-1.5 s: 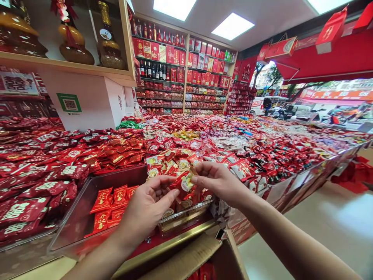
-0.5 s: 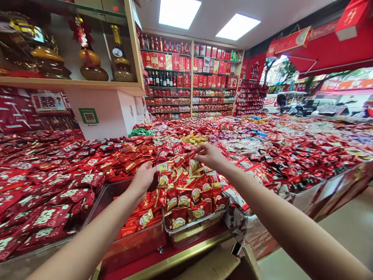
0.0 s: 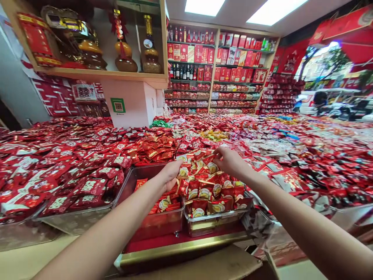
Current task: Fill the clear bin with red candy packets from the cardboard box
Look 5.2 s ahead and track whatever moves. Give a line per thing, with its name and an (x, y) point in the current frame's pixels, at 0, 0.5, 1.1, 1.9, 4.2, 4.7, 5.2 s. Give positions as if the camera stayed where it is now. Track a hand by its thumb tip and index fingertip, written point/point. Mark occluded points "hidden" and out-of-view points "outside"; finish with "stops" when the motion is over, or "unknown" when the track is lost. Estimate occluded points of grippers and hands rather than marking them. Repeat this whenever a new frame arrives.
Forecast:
red and gold snack packet: (164, 204) (164, 204) (173, 187) (170, 163) hidden hidden hidden
left hand: (188, 159)/(192, 164) (174, 189)/(172, 189) (170, 198)/(170, 193) (171, 161)/(172, 162) unknown
right hand: (215, 160)/(213, 156) (216, 158)/(216, 153) (240, 169)/(239, 169) (241, 177)/(243, 178) unknown

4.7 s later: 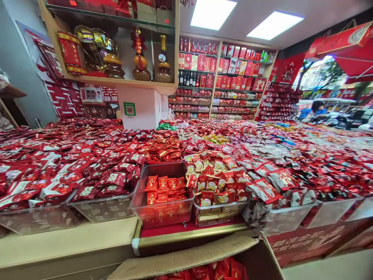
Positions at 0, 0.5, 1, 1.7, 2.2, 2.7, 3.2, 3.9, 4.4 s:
bunch of red candy packets: hidden hidden (166, 205) (171, 228) (161, 230) (149, 235) (140, 230) (131, 221) (134, 222)

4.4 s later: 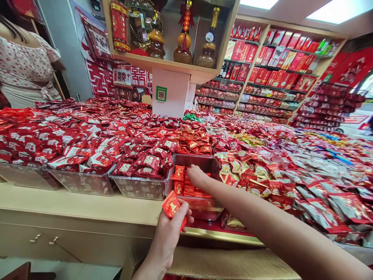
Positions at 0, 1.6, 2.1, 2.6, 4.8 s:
bunch of red candy packets: (173, 207) (212, 158) (215, 159) (216, 169) hidden
left hand: (188, 203)/(185, 205) (222, 174)/(220, 183) (214, 190)/(217, 186) (227, 190)/(223, 188) (217, 183)/(215, 181)
right hand: (190, 177)/(190, 177) (216, 151)/(211, 150) (219, 150)/(212, 150) (221, 157)/(214, 159) (219, 168)/(214, 169)

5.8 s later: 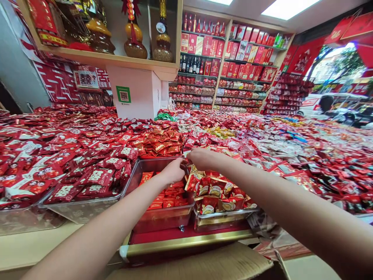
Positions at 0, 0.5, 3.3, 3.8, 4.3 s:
left hand: (191, 169)/(190, 167) (176, 176)/(174, 175) unknown
right hand: (196, 163)/(191, 165) (210, 160)/(205, 158) (250, 214)/(237, 214) outside outside

